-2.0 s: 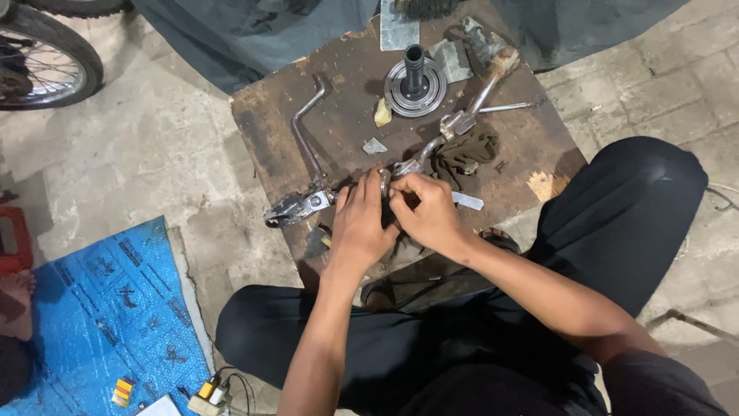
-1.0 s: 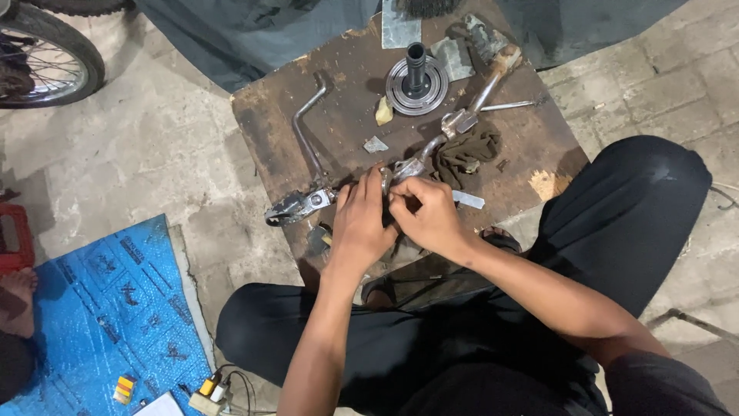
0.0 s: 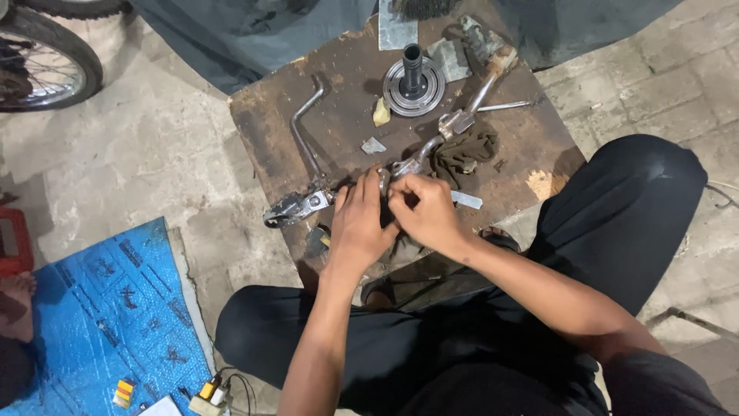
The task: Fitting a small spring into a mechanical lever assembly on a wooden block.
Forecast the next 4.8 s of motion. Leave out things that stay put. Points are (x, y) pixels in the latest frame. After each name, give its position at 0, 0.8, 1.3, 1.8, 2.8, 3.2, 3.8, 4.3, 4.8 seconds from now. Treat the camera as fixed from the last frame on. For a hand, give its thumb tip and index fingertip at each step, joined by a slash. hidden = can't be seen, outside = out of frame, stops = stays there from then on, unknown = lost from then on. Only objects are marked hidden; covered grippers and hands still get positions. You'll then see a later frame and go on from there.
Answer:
bent metal lever assembly with footpegs: (402, 168) (404, 166) (404, 167) (406, 170) (420, 188) (412, 183) (414, 180) (423, 180) (421, 171)
left hand: (397, 224)/(377, 167) (398, 221)/(377, 166) (397, 222)/(377, 167) (395, 217)/(381, 168) (404, 230)/(388, 194) (412, 215)/(385, 188) (413, 214)/(389, 187) (404, 205)/(395, 183) (402, 195)/(389, 166)
right hand: (394, 192)/(391, 198) (397, 190)/(391, 194) (392, 195)/(389, 198) (395, 195)/(392, 200) (413, 209)/(407, 210) (407, 207)/(401, 209) (408, 208)/(402, 206) (410, 208)/(409, 209) (409, 201)/(408, 198)

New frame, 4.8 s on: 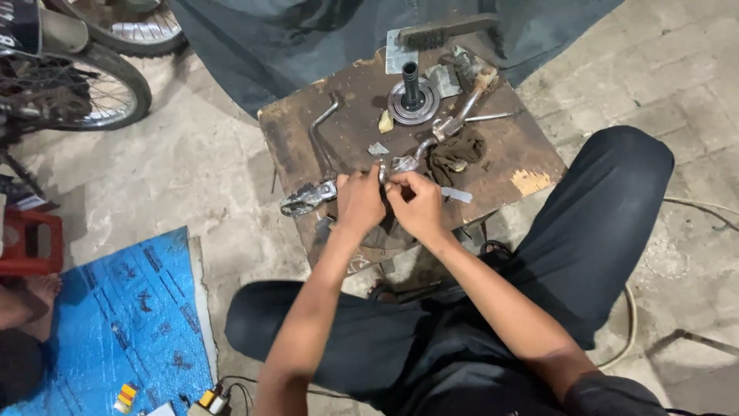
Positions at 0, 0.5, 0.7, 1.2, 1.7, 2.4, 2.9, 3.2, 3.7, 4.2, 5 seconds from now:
bent metal lever assembly with footpegs: (403, 164) (396, 166) (399, 166) (405, 168) (405, 167) (405, 176) (405, 179) (403, 179) (397, 183) (398, 178) (393, 176)
left hand: (388, 191)/(377, 165) (374, 195)/(371, 163) (378, 193)/(373, 167) (384, 193)/(379, 179) (383, 190)/(378, 182) (383, 204)/(379, 178) (380, 210)/(382, 182) (386, 209)/(377, 182) (391, 205)/(376, 185) (394, 207)/(376, 183) (389, 199)/(375, 179)

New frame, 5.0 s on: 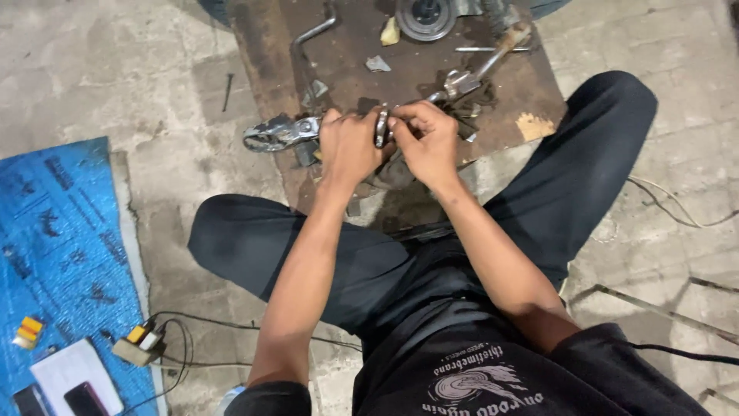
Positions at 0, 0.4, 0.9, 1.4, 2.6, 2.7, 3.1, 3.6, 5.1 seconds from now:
left hand: (392, 139)/(381, 111) (390, 134)/(380, 109) (392, 135)/(382, 109) (395, 129)/(384, 105) (385, 126)/(385, 107) (383, 131)/(384, 107) (386, 132)/(384, 106) (385, 131)/(385, 107) (390, 136)/(384, 108)

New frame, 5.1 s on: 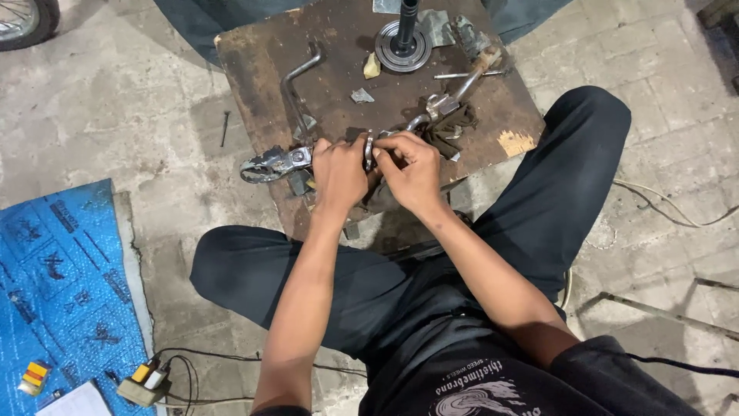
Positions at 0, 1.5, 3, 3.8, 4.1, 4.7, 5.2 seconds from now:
bent metal lever assembly with footpegs: (390, 135) (391, 139) (384, 139) (380, 153) (380, 153) (380, 153) (388, 145)
left hand: (376, 162)/(368, 136) (373, 168)/(365, 139) (367, 159)/(358, 139) (256, 132)/(232, 139) (265, 138)/(251, 144) (281, 116)/(251, 106) (360, 139)/(374, 127)
right hand: (380, 151)/(374, 144) (383, 153)/(375, 147) (373, 161)/(369, 156) (513, 102)/(517, 94) (514, 110)/(520, 107) (502, 97)/(505, 95) (383, 158)/(379, 155)

